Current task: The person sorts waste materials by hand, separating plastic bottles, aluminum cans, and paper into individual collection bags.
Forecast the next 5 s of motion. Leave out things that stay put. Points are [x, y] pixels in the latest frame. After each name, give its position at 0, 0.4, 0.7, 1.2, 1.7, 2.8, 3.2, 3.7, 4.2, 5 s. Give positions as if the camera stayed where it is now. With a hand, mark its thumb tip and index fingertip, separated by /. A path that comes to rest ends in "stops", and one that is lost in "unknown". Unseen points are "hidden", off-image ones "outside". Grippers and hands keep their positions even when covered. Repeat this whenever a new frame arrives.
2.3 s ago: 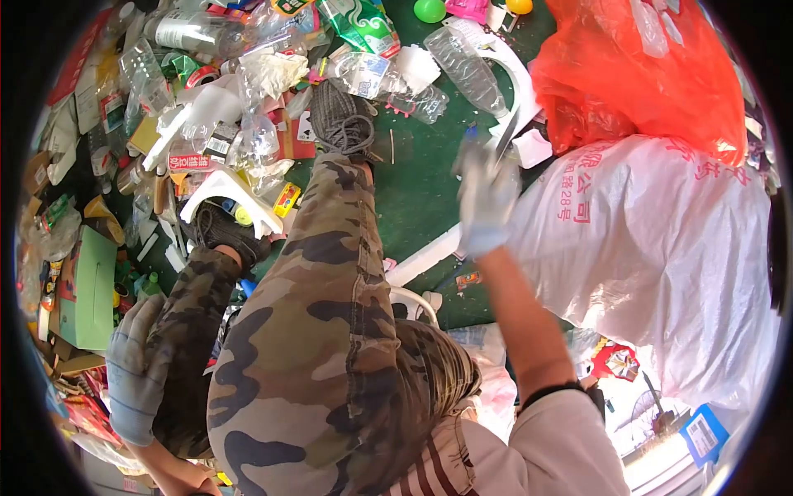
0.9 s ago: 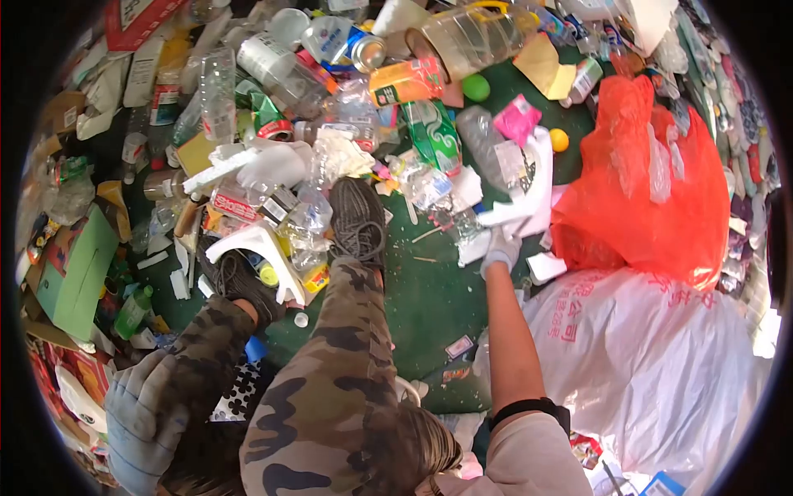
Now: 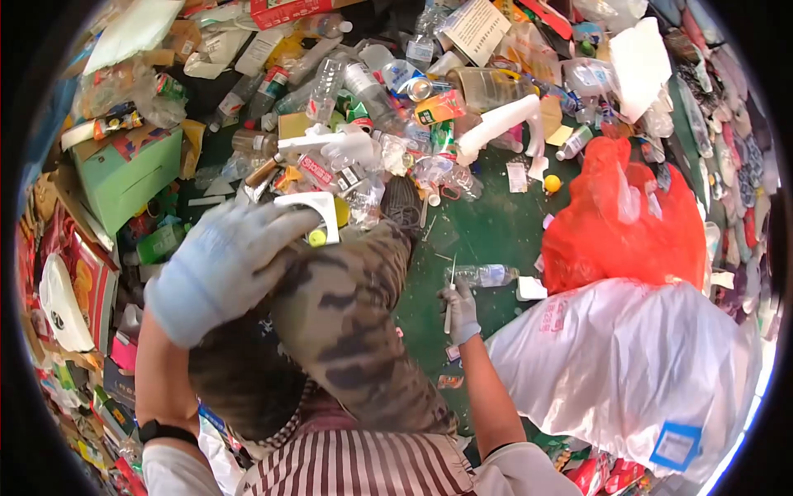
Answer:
small knife with pale handle: [450, 298] [470, 389] [404, 462] outside hidden hidden hidden hidden hidden hidden
large clear bottle with dark label: hidden hidden hidden hidden hidden hidden hidden [392, 188] [378, 175] [287, 137]
white woven sack with pink and blue print: [428, 484] [428, 484] [428, 484] [428, 484] [428, 484] [428, 484] [428, 484] [428, 484] [409, 468] outside
left hand: [285, 264]/[309, 215] [402, 394]/[454, 395] [364, 457]/[365, 439] [306, 475]/[309, 454] [298, 467]/[294, 460] [210, 350]/[197, 337] [212, 123]/[228, 104] [388, 164]/[404, 156] [369, 166]/[394, 162] [281, 148]/[307, 132]
right hand: [450, 289]/[448, 282] [459, 413]/[482, 345] [414, 474]/[431, 409] outside/[325, 462] [331, 486]/[314, 480] [343, 200]/[357, 181] [376, 148]/[382, 142] [465, 465]/[535, 437] outside unknown

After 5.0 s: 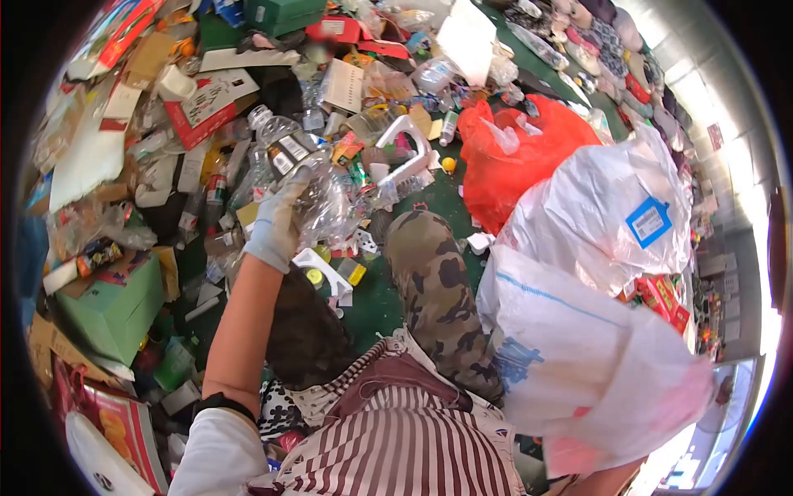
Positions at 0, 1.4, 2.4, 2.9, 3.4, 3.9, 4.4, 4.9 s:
white woven sack with pink and blue print: [589, 366] [496, 185] [492, 200] [472, 221] [473, 203] [414, 171] stops
green and red beer can: hidden hidden hidden hidden [292, 185] [292, 185] [287, 180] [256, 163]
pair of clear and green-labelled bottles: hidden hidden hidden hidden hidden [250, 174] [237, 177] [237, 193]
left hand: [304, 174]/[308, 167] [503, 205]/[496, 188] [470, 250]/[460, 248] [451, 245]/[446, 223] [404, 219]/[406, 202] [267, 174]/[245, 173] [238, 183]/[225, 186] [224, 174]/[237, 175]
right hand: [701, 361]/[706, 355] [607, 198]/[598, 189] [599, 191]/[608, 177] [520, 274]/[508, 276] [500, 107]/[493, 109] [304, 141]/[308, 142] [287, 181]/[284, 173] [258, 154]/[253, 161]

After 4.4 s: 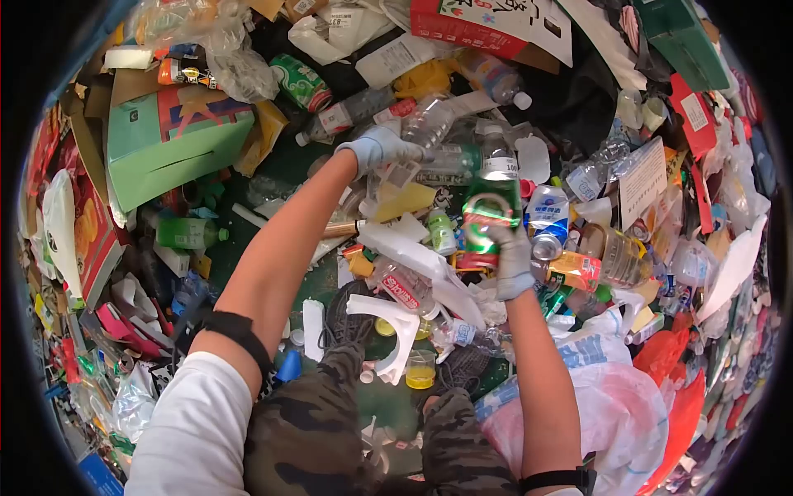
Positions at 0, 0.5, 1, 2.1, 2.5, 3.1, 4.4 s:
green and red beer can: [487, 223] [477, 171] [702, 465] outside [519, 490] hidden [163, 467]
pair of clear and green-labelled bottles: [436, 143] [411, 169] [639, 463] [549, 458] [549, 458] hidden hidden
left hand: [427, 158]/[410, 134] [418, 133]/[435, 149] outside/[669, 480] [352, 241]/[358, 224] [254, 301]/[260, 284] unknown
right hand: [485, 231]/[493, 213] [493, 165]/[475, 160] [705, 456]/[704, 432] [487, 429]/[500, 412] outside/[537, 488] unknown

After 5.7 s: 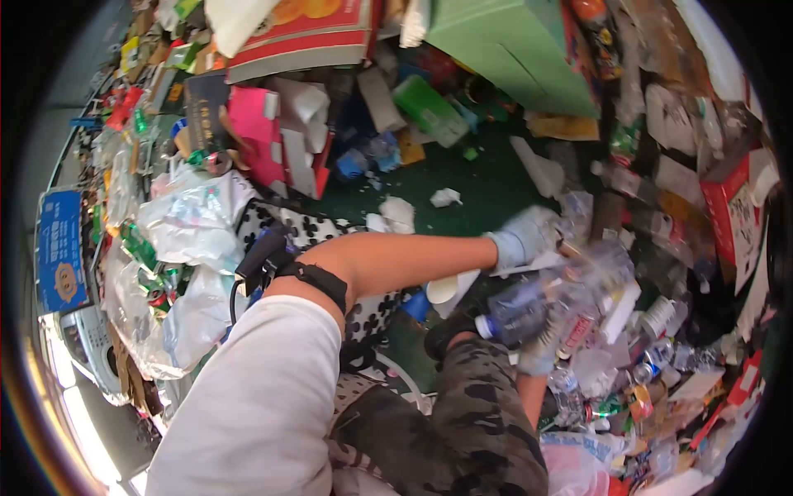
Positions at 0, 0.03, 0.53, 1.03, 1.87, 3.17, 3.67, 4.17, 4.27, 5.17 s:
white woven sack with pink and blue print: [576, 465] [576, 465] [576, 465] [576, 465] [576, 465] [576, 465] [576, 465] [576, 465] [576, 465] [538, 475]
large bluish clear bottle: [551, 298] [556, 299] [584, 350] hidden outside hidden hidden hidden hidden hidden
small crushed blue bottle: [368, 156] [368, 156] [400, 179] [675, 431] outside hidden hidden hidden hidden hidden
bright green plastic bottle: [431, 112] [431, 112] [431, 112] [431, 112] [431, 112] [548, 284] [538, 344] [671, 439] outside outside
clear ribbed water bottle: hidden hidden hidden hidden hidden hidden [360, 125] [666, 405] hidden outside
left hand: [556, 229]/[555, 220] [537, 212]/[536, 205] [416, 192]/[404, 170] unknown
right hand: [553, 309]/[551, 288] [556, 317]/[556, 294] [586, 367]/[581, 339] unknown

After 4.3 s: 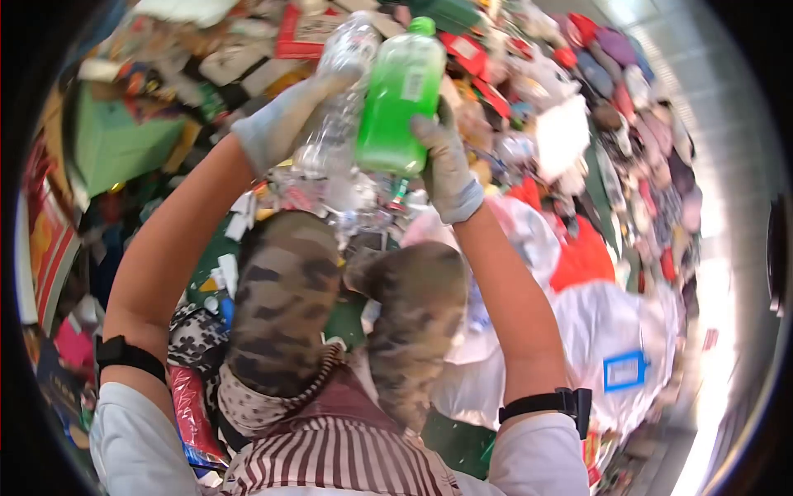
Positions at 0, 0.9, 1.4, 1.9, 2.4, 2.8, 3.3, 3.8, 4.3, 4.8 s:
white woven sack with pink and blue print: [508, 248] [482, 264] [480, 273] [489, 252] [429, 148] stops
bright green plastic bottle: [400, 99] [521, 251] [519, 242] stops
clear ribbed water bottle: [335, 97] [489, 239] hidden hidden hidden hidden hidden hidden hidden hidden
clear bottle with light blue label: hidden [349, 220] [349, 220] [349, 220] [349, 220] [321, 163] [302, 173] [279, 171] [277, 173] [309, 188]
small clear bottle with red label: hidden hidden hidden hidden hidden [368, 149] [357, 165] [307, 143] [304, 144] [326, 159]
clear bottle with white label: hidden [343, 137] [343, 137] [343, 137] [343, 137] [343, 137] [343, 137] [343, 134] [365, 108] [365, 172]
left hand: [354, 72]/[372, 96] [467, 218]/[458, 218] [479, 206]/[476, 203] [422, 137]/[419, 127] [298, 182]/[308, 164] [335, 150]/[326, 142] [299, 154]/[306, 160] [273, 152]/[288, 157] [267, 157]/[289, 158] [301, 165]/[318, 173]
right hand: [420, 120]/[427, 92] [477, 263]/[503, 247] [486, 272]/[491, 252] [525, 217]/[531, 208] [356, 231]/[355, 203] [334, 195]/[341, 169] [355, 195]/[367, 181] [339, 149]/[358, 133] [357, 128]/[367, 115] [376, 178]/[374, 181]

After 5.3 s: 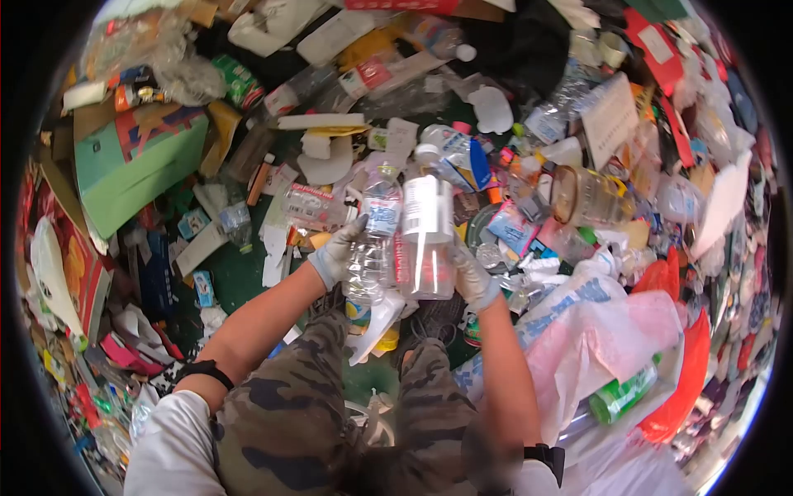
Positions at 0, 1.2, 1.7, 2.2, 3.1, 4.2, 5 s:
white woven sack with pink and blue print: [595, 353] [563, 378] [551, 367] [562, 416] [555, 384] stops
clear bottle with light blue label: [375, 236] [583, 429] [583, 429] [583, 429] hidden hidden hidden
clear bottle with white label: [428, 226] [631, 455] [585, 486] [585, 486] hidden hidden hidden
left hand: [360, 215]/[386, 223] [597, 400]/[633, 377] [570, 356]/[569, 331] [639, 458]/[652, 434] [516, 360]/[522, 330] [403, 240]/[397, 209] [391, 221]/[402, 206]
right hand: [457, 256]/[440, 224] [597, 442]/[623, 446] [544, 465]/[530, 473] outside [648, 272]/[648, 254] [524, 291]/[524, 281] [478, 143]/[506, 136]

